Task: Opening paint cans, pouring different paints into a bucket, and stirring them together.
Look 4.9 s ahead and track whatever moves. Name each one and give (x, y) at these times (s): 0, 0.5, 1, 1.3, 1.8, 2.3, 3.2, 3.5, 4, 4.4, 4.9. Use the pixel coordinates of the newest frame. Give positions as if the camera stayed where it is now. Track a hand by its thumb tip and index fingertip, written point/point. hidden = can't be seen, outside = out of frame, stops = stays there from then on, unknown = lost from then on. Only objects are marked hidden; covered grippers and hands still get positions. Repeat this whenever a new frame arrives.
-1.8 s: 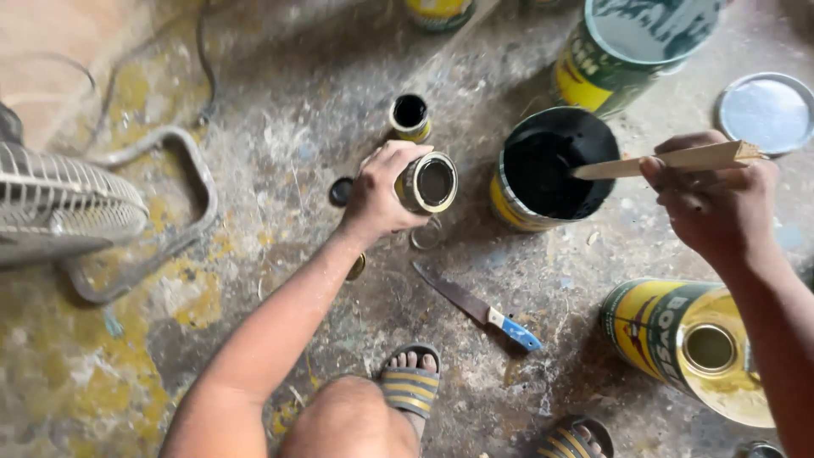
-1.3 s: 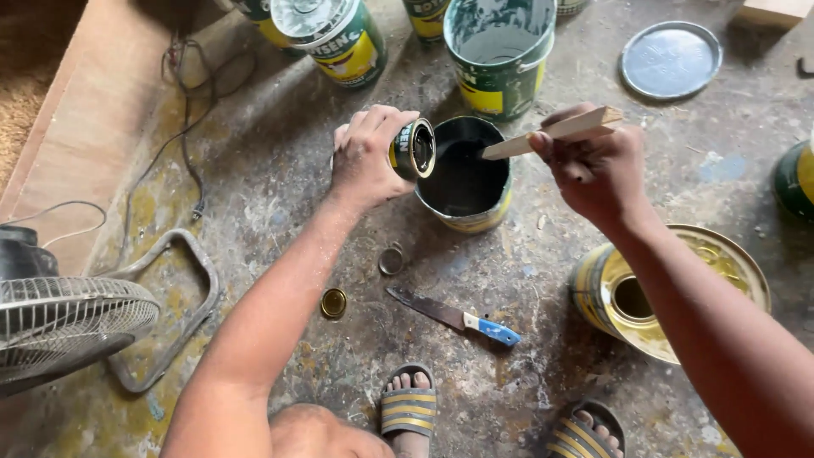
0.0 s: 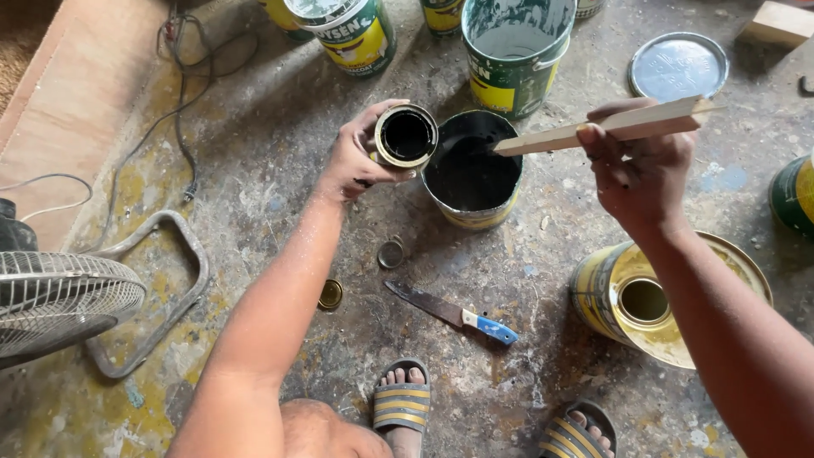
small yellow and green paint can: (403, 140) (422, 144) (437, 145) (428, 142) (421, 134) (419, 132) (425, 139) (427, 139) (432, 145) (426, 140) (434, 149)
wooden stirring stick: (595, 130) (593, 131) (590, 131) (605, 128) (617, 147) (660, 141) (628, 136) (625, 140) (593, 142) (630, 139) (595, 143)
left hand: (410, 180)/(404, 103) (414, 172)/(429, 123) (411, 172)/(448, 127) (411, 169)/(442, 122) (410, 161)/(432, 114) (409, 157)/(430, 109) (406, 155)/(436, 119) (420, 161)/(438, 117) (420, 161)/(448, 126) (423, 167)/(439, 118) (430, 168)/(450, 128)
right hand: (583, 122)/(590, 122) (577, 127)/(583, 128) (571, 129)/(578, 129) (588, 126)/(590, 124) (601, 150)/(609, 143) (683, 139)/(687, 134) (659, 120)/(656, 126) (663, 128)/(662, 135) (627, 125)/(617, 143) (671, 127)/(664, 137) (616, 132)/(608, 130)

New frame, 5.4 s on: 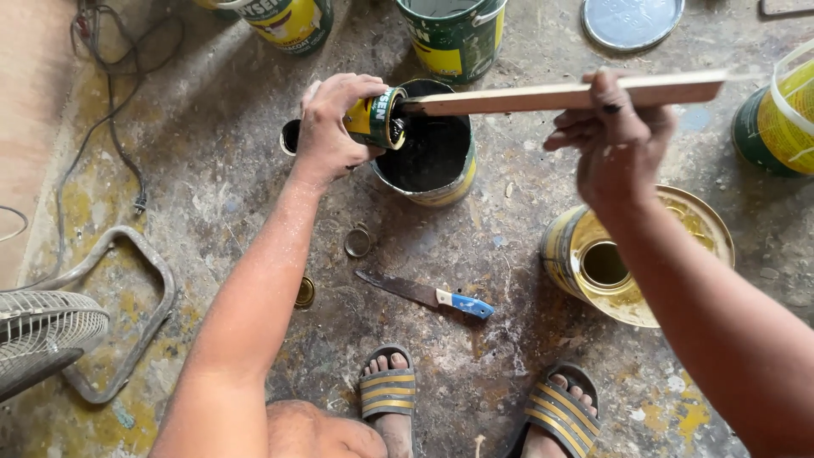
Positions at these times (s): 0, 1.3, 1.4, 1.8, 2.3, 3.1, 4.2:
small yellow and green paint can: (376, 118) (389, 131) (388, 133) (387, 129) (390, 129) (364, 115) (307, 245)
wooden stirring stick: (560, 97) (534, 107) (538, 102) (556, 105) (485, 111) (454, 124) (427, 140)
left hand: (387, 144)/(387, 94) (382, 162)/(398, 106) (378, 159)/(396, 109) (378, 158)/(392, 107) (387, 159)/(396, 101) (358, 124)/(341, 93) (318, 258)/(289, 242)
right hand: (601, 78)/(589, 85) (553, 105)/(546, 98) (561, 97)/(556, 89) (577, 104)/(575, 93) (469, 119)/(473, 110) (449, 120)/(455, 126) (444, 153)/(428, 141)

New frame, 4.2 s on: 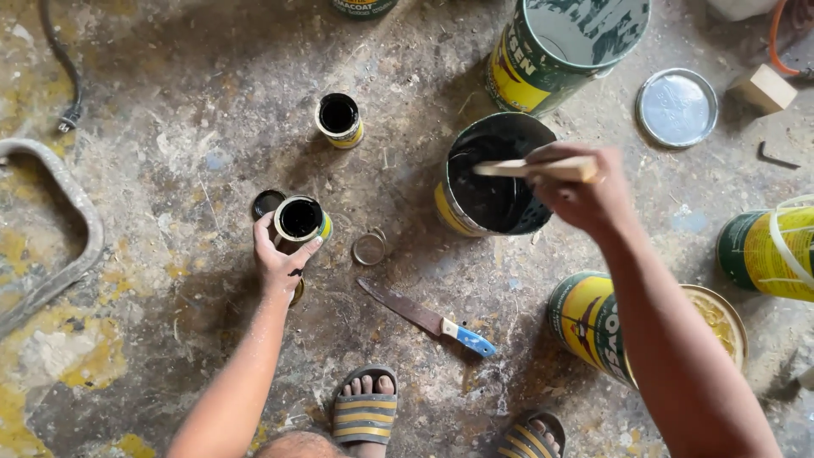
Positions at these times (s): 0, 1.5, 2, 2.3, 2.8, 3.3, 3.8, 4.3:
small yellow and green paint can: (301, 223) (294, 215) (294, 215) (294, 215) (298, 202) (300, 210) (412, 207) (447, 157)
wooden stirring stick: (534, 169) (557, 171) (543, 164) (551, 161) (520, 169) (564, 147) (584, 161) (584, 161)
small gold can lid: (296, 290) (251, 251) (287, 210) (285, 209) (293, 199) (295, 208) (408, 197) (455, 153)
left hand: (315, 243)/(279, 215) (272, 263)/(238, 239) (289, 228)/(287, 212) (297, 227)/(292, 211) (313, 225)/(276, 189) (319, 227)/(267, 190) (425, 244)/(409, 178) (453, 186)/(453, 148)
right hand: (536, 185)/(526, 167) (563, 180)/(550, 166) (545, 175)/(534, 157) (548, 172)/(539, 156) (529, 173)/(519, 162) (560, 145)/(575, 145) (532, 208)/(537, 168) (600, 138)/(638, 125)

